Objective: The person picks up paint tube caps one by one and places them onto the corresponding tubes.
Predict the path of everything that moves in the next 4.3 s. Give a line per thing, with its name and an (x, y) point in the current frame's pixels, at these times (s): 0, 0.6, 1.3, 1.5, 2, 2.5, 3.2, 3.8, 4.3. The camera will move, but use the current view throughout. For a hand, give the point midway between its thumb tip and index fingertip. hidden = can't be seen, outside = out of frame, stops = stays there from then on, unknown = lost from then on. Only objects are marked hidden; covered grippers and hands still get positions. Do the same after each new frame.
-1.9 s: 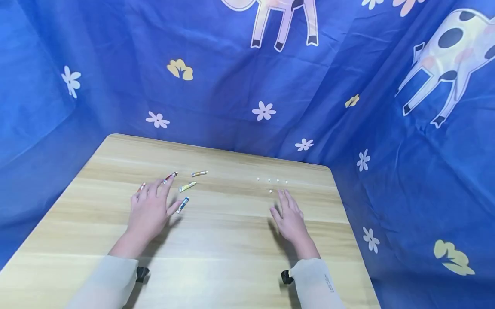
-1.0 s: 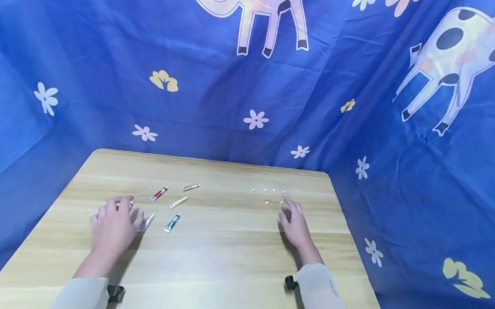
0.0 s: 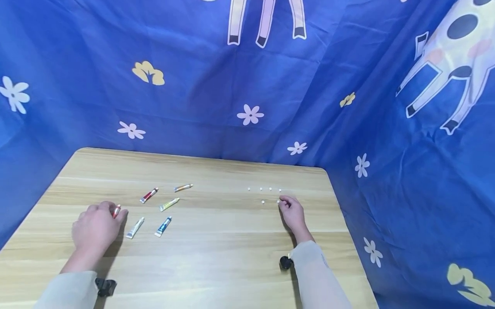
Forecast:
orange-red paint tube: (116, 212) (117, 213) (116, 215) (116, 216) (104, 219) (120, 220) (141, 226) (165, 226) (184, 236)
small white cap: (278, 202) (278, 201) (278, 201) (279, 201) (283, 200) (294, 201) (293, 202) (277, 213) (262, 218)
left hand: (102, 211) (102, 212) (103, 214) (103, 215) (95, 214) (113, 214) (137, 220) (155, 225) (174, 235)
right hand: (267, 201) (265, 202) (265, 202) (266, 201) (270, 200) (280, 201) (280, 202) (263, 213) (249, 218)

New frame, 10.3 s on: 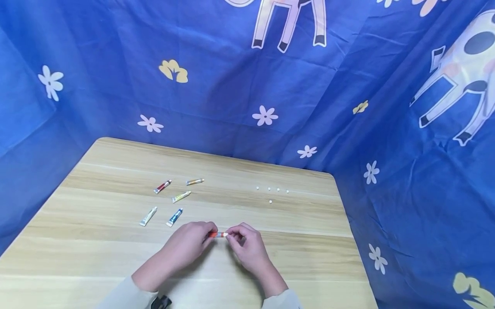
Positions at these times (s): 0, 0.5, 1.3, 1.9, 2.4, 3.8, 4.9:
orange-red paint tube: (216, 234) (214, 222) (222, 201) (225, 190) stops
small white cap: (226, 234) (223, 223) (229, 201) (232, 191) stops
left hand: (202, 239) (199, 227) (206, 202) (210, 191) (210, 192) (159, 181) (161, 220)
right hand: (212, 237) (220, 226) (260, 204) (263, 198) (260, 203) stops

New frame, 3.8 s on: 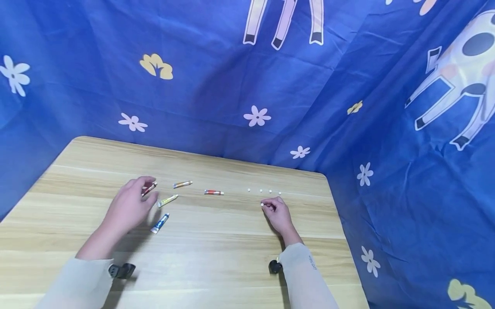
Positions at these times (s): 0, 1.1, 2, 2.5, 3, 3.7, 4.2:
blue paint tube: (160, 223) (159, 224) (160, 226) (156, 228) (155, 222) (161, 218) (171, 216)
small white cap: (262, 204) (262, 205) (268, 202) (276, 201) (281, 202) (274, 197) (265, 197)
left hand: (143, 186) (145, 227) (144, 229) (142, 232) (142, 224) (149, 222) (158, 219)
right hand: (249, 206) (249, 206) (255, 202) (262, 202) (267, 204) (258, 197) (251, 197)

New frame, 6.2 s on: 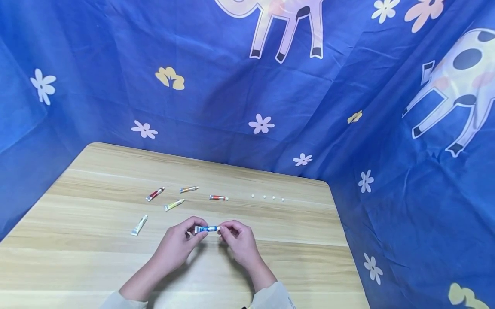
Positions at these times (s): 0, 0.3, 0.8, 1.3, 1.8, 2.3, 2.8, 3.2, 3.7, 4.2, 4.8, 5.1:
blue paint tube: (207, 229) (209, 230) (209, 231) (208, 230) (208, 231) (208, 231) (208, 232) (209, 233) (212, 234) (217, 237) (218, 226) (219, 217)
small white cap: (219, 228) (221, 230) (222, 231) (220, 230) (219, 231) (220, 230) (220, 232) (221, 232) (222, 234) (226, 236) (226, 226) (228, 217)
left hand: (194, 232) (195, 233) (195, 233) (194, 233) (195, 233) (195, 233) (196, 234) (197, 236) (197, 236) (201, 239) (201, 227) (203, 218)
right hand: (205, 230) (206, 234) (209, 230) (205, 233) (205, 235) (206, 232) (206, 234) (206, 234) (208, 235) (213, 237) (233, 229) (248, 222)

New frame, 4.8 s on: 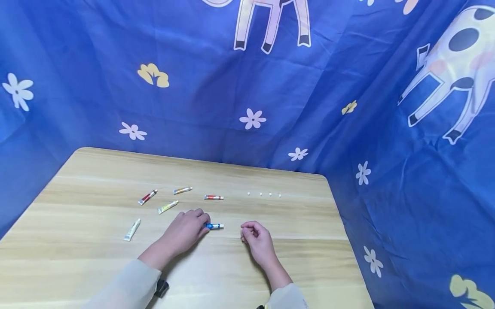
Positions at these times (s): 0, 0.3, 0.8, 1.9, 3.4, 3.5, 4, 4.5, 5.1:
blue paint tube: (213, 227) (215, 218) (214, 208) stops
small white cap: (222, 227) (223, 217) (222, 208) stops
left hand: (195, 229) (197, 219) (196, 208) (197, 206) (123, 216) (121, 217) (123, 220) stops
right hand: (229, 229) (244, 222) (263, 206) (270, 196) (265, 200) stops

